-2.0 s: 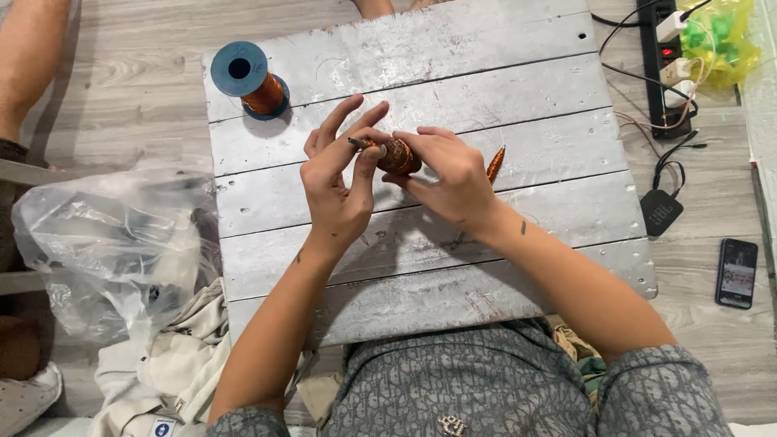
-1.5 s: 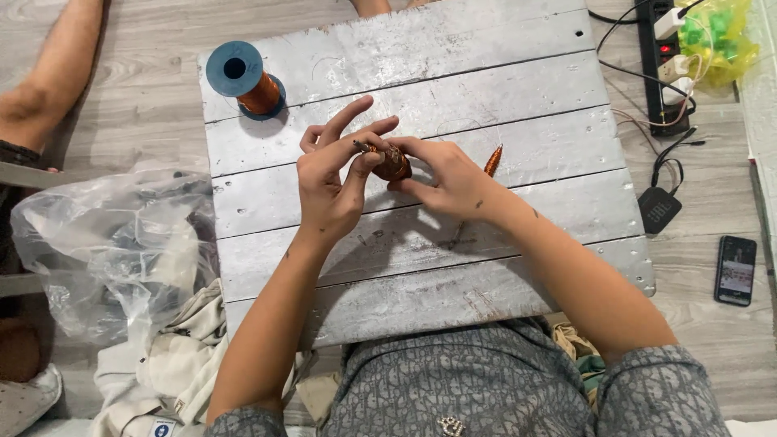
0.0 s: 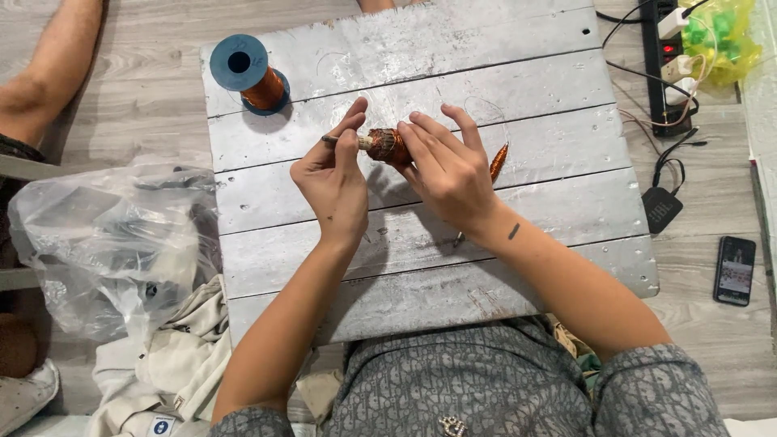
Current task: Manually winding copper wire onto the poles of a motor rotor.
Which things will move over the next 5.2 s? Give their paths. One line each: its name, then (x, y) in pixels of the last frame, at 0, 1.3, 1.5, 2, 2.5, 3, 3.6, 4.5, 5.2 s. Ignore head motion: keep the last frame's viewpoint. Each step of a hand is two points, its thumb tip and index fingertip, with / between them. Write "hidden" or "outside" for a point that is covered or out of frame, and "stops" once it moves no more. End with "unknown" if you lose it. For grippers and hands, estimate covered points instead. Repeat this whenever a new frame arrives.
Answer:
copper-wound motor rotor: (391, 146) (431, 117) (434, 117) (441, 109) (442, 108) (446, 103) (426, 124) (401, 141) (396, 144)
left hand: (354, 127)/(365, 112) (302, 121)/(331, 116) (296, 111)/(324, 116) (395, 174)/(398, 164) (400, 183)/(397, 171) (381, 187)/(388, 189) (410, 177)/(405, 143) (410, 165)/(399, 124) (406, 168)/(403, 125)
right hand: (387, 149)/(399, 124) (440, 139)/(403, 112) (448, 131)/(405, 104) (450, 126)/(412, 90) (448, 126)/(416, 85) (450, 122)/(419, 82) (431, 145)/(395, 106) (394, 164)/(379, 126) (482, 79)/(434, 63)

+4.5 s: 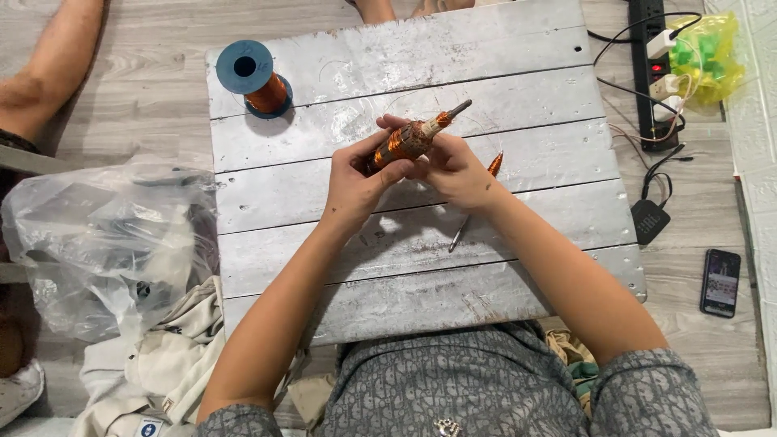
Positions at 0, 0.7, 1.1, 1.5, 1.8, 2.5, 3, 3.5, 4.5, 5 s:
copper-wound motor rotor: (404, 143) (398, 146) (402, 151) (387, 138) (381, 136) (363, 127) (365, 133) (368, 130) (368, 148) (371, 159)
thin copper wire strand: hidden hidden (440, 99) (494, 93) (516, 103) (559, 123) (583, 134) (557, 126) (460, 98) (456, 114)
left hand: (412, 167)/(401, 127) (408, 169)/(406, 128) (411, 176)/(408, 136) (397, 156)/(394, 120) (391, 156)/(387, 117) (371, 148)/(368, 109) (372, 149)/(373, 116) (362, 141)/(376, 120) (350, 153)/(378, 147) (357, 161)/(385, 149)
right hand: (397, 165)/(384, 128) (485, 85)/(438, 68) (451, 101)/(443, 95) (538, 97)/(535, 82) (670, 54)/(672, 52) outside/(772, 84) (604, 134)/(601, 134) (556, 156)/(560, 111) (467, 123)/(469, 94) (465, 120)/(466, 101)

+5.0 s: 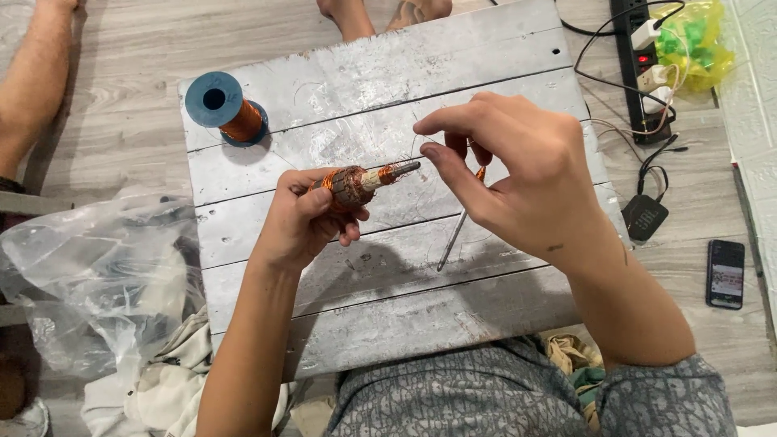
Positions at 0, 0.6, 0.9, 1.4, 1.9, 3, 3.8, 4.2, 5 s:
copper-wound motor rotor: (346, 187) (358, 200) (358, 201) (361, 206) (349, 195) (355, 196) stops
thin copper wire strand: (415, 146) (416, 167) (417, 169) (420, 178) (419, 186) (427, 181) (424, 185) (427, 182) (433, 180)
left hand: (329, 192)/(362, 173) (349, 211)/(373, 189) (350, 213)/(373, 187) (350, 220)/(373, 192) (334, 200)/(368, 185) (342, 202)/(371, 187) (341, 204)/(373, 193) (343, 199)/(372, 193) (348, 200)/(375, 193)
right hand: (427, 150)/(423, 134) (424, 164)/(415, 155) (427, 167)/(418, 156) (430, 169)/(427, 164) (431, 189)/(453, 171) (442, 186)/(445, 175) (437, 182)/(436, 170) (442, 183)/(437, 175) (443, 180)/(445, 178)

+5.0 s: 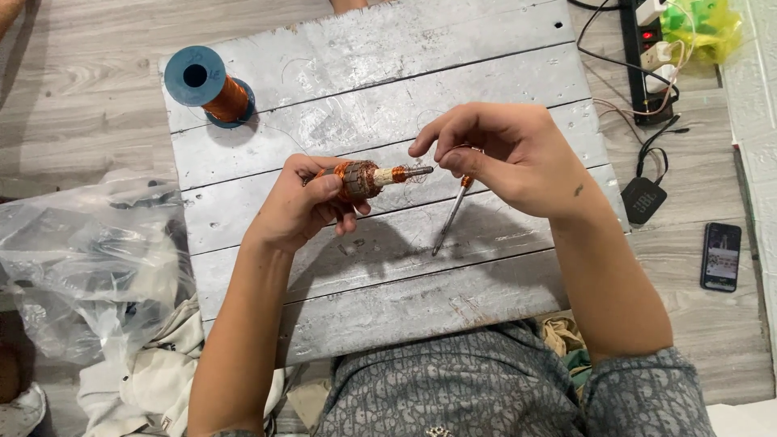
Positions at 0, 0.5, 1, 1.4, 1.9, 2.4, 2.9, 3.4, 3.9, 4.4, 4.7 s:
thin copper wire strand: (431, 161) (434, 161) (434, 160) (435, 160) (441, 150) (446, 143) (439, 157) (437, 154) (436, 152) (441, 148) (442, 143)
left hand: (342, 183)/(370, 175) (342, 183)/(369, 173) (342, 185)/(370, 175) (344, 187)/(369, 172) (343, 180)/(367, 166) (348, 190)/(370, 167) (349, 205)/(373, 179) (333, 191)/(361, 169) (335, 180)/(358, 158) (349, 185)/(369, 162) (344, 179)/(366, 163)
right hand: (442, 162)/(443, 160) (447, 161)/(452, 160) (452, 159)/(450, 153) (450, 156)/(452, 152) (460, 155)/(464, 147) (467, 146)/(474, 135) (460, 138)/(469, 131) (450, 148)/(463, 139) (452, 159)/(468, 148) (459, 147)/(479, 140) (460, 145)/(478, 135)

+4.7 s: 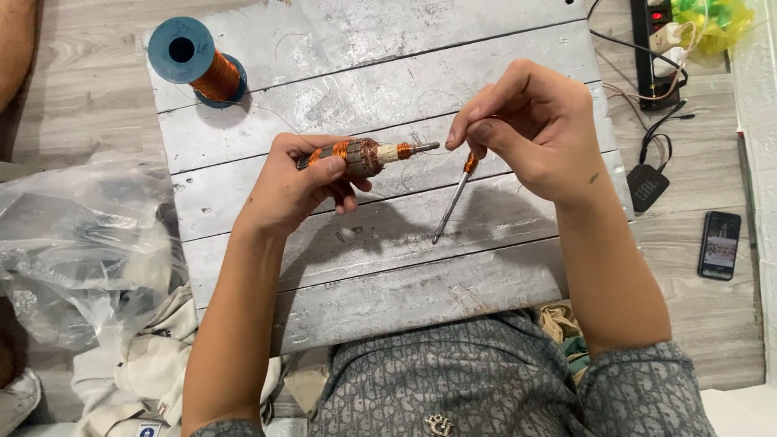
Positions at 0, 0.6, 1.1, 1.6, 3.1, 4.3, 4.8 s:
copper-wound motor rotor: (354, 158) (341, 149) (329, 140) (287, 130) (324, 147) stops
thin copper wire strand: (447, 129) (472, 111) (519, 80) hidden (408, 141) stops
left hand: (343, 166)/(366, 149) (325, 156)/(352, 139) (314, 147)/(340, 130) (277, 136)/(299, 124) (318, 158)/(333, 131) stops
right hand: (466, 131)/(485, 121) (506, 96)/(527, 88) (588, 33)/(603, 32) outside (390, 164)/(384, 111) (420, 151)/(420, 131) (418, 148)/(416, 124)

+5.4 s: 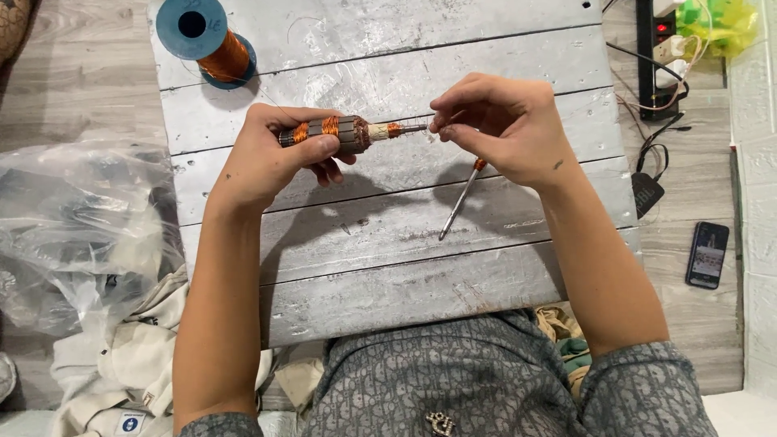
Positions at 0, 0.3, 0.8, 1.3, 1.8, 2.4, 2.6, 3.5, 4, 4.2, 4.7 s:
copper-wound motor rotor: (341, 134) (342, 137) (341, 136) (342, 138) (340, 140) (342, 136) (345, 137) (338, 134) (334, 130) (327, 130) (320, 137)
thin copper wire strand: (433, 129) (433, 130) (427, 137) (419, 141) (418, 139) (412, 140) (410, 139) (433, 129) (432, 131) (430, 132) (448, 125)
left hand: (337, 145)/(351, 118) (338, 150)/(353, 122) (335, 147)/(351, 122) (336, 146)/(348, 124) (333, 150)/(351, 125) (335, 148)/(354, 125) (337, 151)/(354, 122) (332, 144)/(348, 120) (327, 139)/(344, 115) (324, 139)/(339, 117) (314, 152)/(329, 123)
right hand: (446, 140)/(440, 113) (442, 132)/(440, 121) (429, 155)/(429, 122) (427, 136)/(420, 127) (433, 143)/(426, 126) (416, 158)/(417, 120) (416, 156)/(414, 122) (439, 143)/(441, 121) (438, 141)/(439, 123) (439, 142)/(441, 130) (466, 126)/(469, 118)

